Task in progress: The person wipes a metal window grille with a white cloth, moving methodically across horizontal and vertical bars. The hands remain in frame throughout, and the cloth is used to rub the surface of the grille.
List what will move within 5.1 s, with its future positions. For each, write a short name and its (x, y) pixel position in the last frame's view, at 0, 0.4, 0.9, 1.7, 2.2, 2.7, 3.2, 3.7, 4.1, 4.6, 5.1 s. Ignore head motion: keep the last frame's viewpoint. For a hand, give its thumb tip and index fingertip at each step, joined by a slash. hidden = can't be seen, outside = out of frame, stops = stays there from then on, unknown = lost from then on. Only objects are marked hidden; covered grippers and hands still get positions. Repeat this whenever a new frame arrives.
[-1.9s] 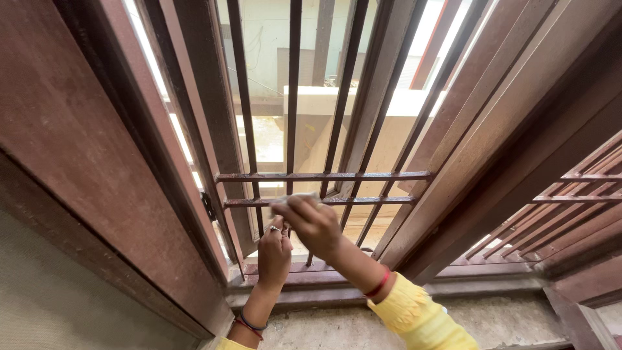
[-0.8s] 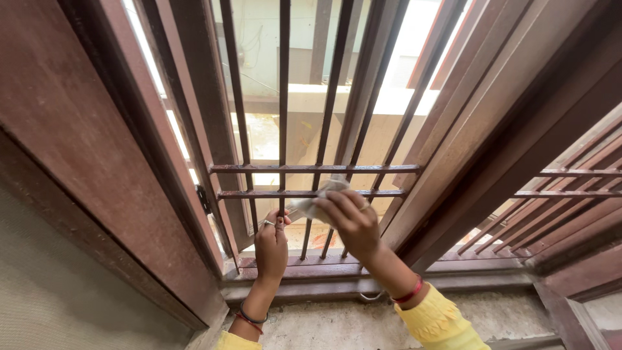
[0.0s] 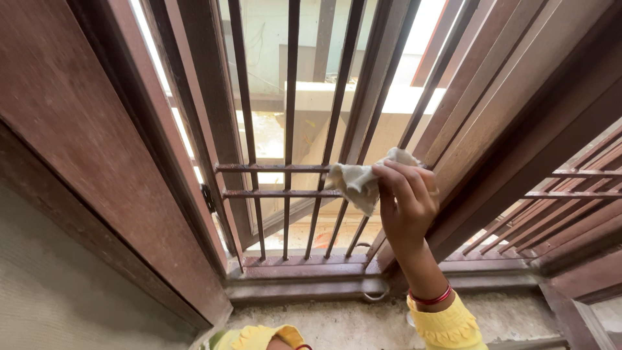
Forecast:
white cloth: (367, 180) (320, 186) (236, 180) (389, 187) (336, 185) (232, 179) (263, 181) (324, 178) (360, 212) (354, 154) (370, 177)
left hand: (374, 267)/(393, 248) (411, 265)/(422, 242) (345, 250)/(347, 232) (325, 181)/(334, 167) (311, 197)/(307, 178) (252, 194)/(239, 175) (257, 182)/(256, 165) (331, 185)/(336, 172) (342, 213)/(344, 200) (295, 220)/(282, 207) (291, 217)/(293, 207)
right hand: (373, 175)/(376, 167) (316, 181)/(321, 175) (234, 190)/(223, 174) (404, 174)/(402, 165) (338, 179)/(343, 171) (248, 182)/(246, 176) (309, 184)/(314, 173) (348, 185)/(352, 172) (364, 209)/(365, 190) (347, 158)/(346, 144) (356, 190)/(348, 185)

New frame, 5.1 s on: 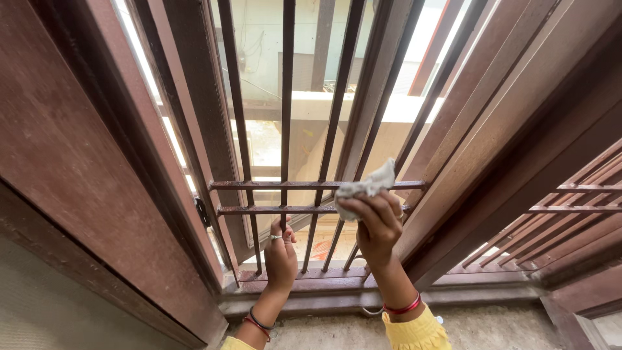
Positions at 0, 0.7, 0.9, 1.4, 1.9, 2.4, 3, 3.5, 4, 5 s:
white cloth: (367, 189) (403, 194) (402, 187) (309, 177) (249, 180) (339, 184) (365, 207) (351, 187) (370, 211) (339, 225)
right hand: (353, 202)/(345, 197) (392, 208)/(389, 189) (380, 202)/(384, 194) (286, 198)/(291, 191) (244, 197)/(232, 188) (331, 196)/(335, 190) (369, 215)/(378, 208) (338, 189)/(350, 202) (360, 215)/(368, 222) (329, 233)/(336, 235)

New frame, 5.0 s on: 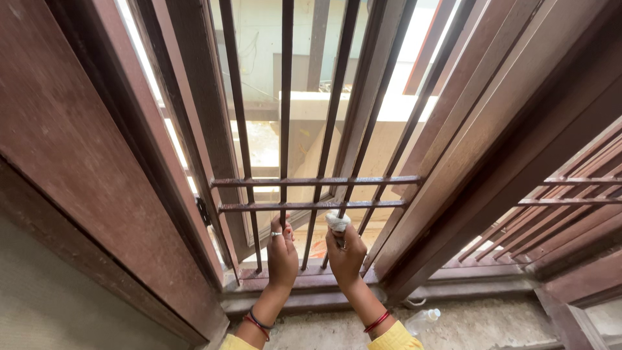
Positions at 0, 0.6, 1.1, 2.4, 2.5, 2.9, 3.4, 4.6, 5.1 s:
white cloth: (338, 222) (338, 222) (336, 224) (328, 260) (323, 263) (287, 232) (320, 227) (323, 242) (333, 223)
left hand: (287, 228)/(289, 215) (288, 229)/(288, 213) (286, 230)/(287, 214) (327, 263)/(326, 246) (325, 262)/(322, 249) (304, 239)/(292, 244) (306, 219)/(306, 206) (312, 233)/(315, 230) (317, 209)/(322, 202)
right hand: (329, 230)/(336, 231) (333, 231)/(334, 228) (332, 235)/(334, 228) (327, 267)/(333, 267) (328, 272)/(330, 269) (349, 244)/(347, 238) (340, 221)/(344, 211) (341, 219)/(339, 213) (346, 224)/(342, 211)

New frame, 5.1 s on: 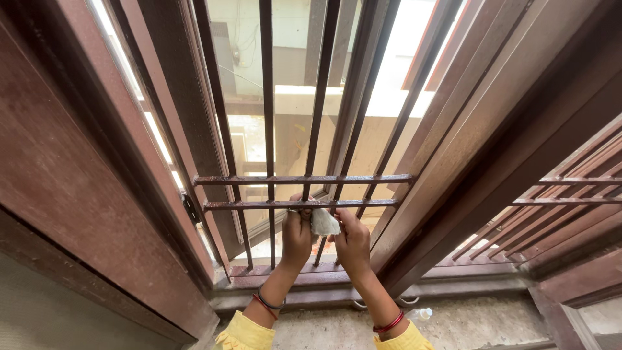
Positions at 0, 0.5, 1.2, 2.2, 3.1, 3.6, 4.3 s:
white cloth: (323, 222) (316, 245) (262, 228) (281, 253) (283, 224) (271, 263) (248, 223)
left hand: (306, 208)/(312, 200) (303, 236)/(305, 232) (255, 235)/(245, 224) (279, 250)/(274, 248) (275, 227)/(274, 221) (262, 269)/(262, 255) (233, 222)/(225, 216)
right hand: (337, 222)/(333, 210) (330, 217)/(329, 211) (329, 219)/(328, 212) (330, 218)/(329, 213) (331, 223)/(335, 212) (296, 221)/(297, 212) (298, 217)/(296, 216)

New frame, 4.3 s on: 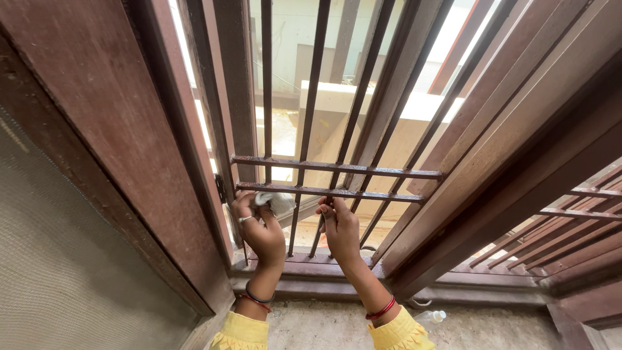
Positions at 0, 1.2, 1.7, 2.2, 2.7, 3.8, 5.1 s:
white cloth: (276, 203) (279, 210) (270, 257) (327, 238) (389, 203) (249, 186) (412, 181)
left hand: (262, 200)/(255, 193) (274, 202)/(272, 206) (271, 245)/(270, 249) (312, 238)/(314, 224) (296, 217)/(289, 199) (300, 222)/(292, 210) (298, 212)/(302, 211)
right hand: (323, 204)/(321, 203) (325, 206)/(321, 205) (322, 214)/(325, 201) (334, 240)/(332, 221) (376, 219)/(389, 196) (262, 197)/(252, 183) (417, 188)/(428, 173)

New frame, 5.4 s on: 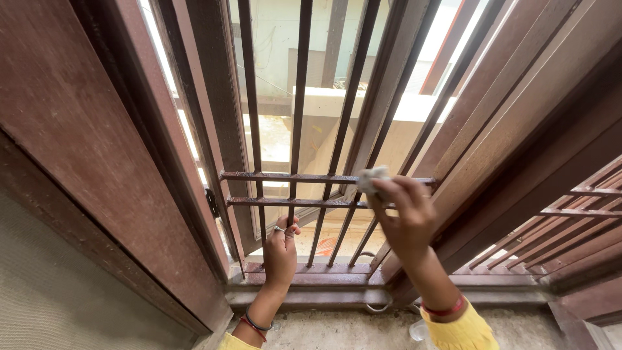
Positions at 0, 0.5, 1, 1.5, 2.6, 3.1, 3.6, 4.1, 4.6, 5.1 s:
white cloth: (372, 181) (268, 173) (260, 179) (359, 188) (341, 209) (328, 252) (335, 227) (339, 221) (341, 247) (322, 267)
left hand: (293, 221)/(296, 220) (295, 225)/(296, 221) (289, 225)/(293, 222) (292, 221)/(296, 220) (293, 222)/(298, 220) (294, 223)/(297, 220) (293, 223)/(297, 220) (294, 226)/(296, 222) (332, 256)/(336, 239) (320, 261)/(315, 261)
right hand: (369, 192)/(380, 182) (263, 184)/(260, 171) (271, 187)/(267, 172) (362, 193)/(370, 178) (346, 208)/(351, 198) (330, 247)/(340, 244) (345, 227)/(341, 220) (353, 218)/(350, 210) (340, 251)/(342, 243) (330, 267)/(338, 253)

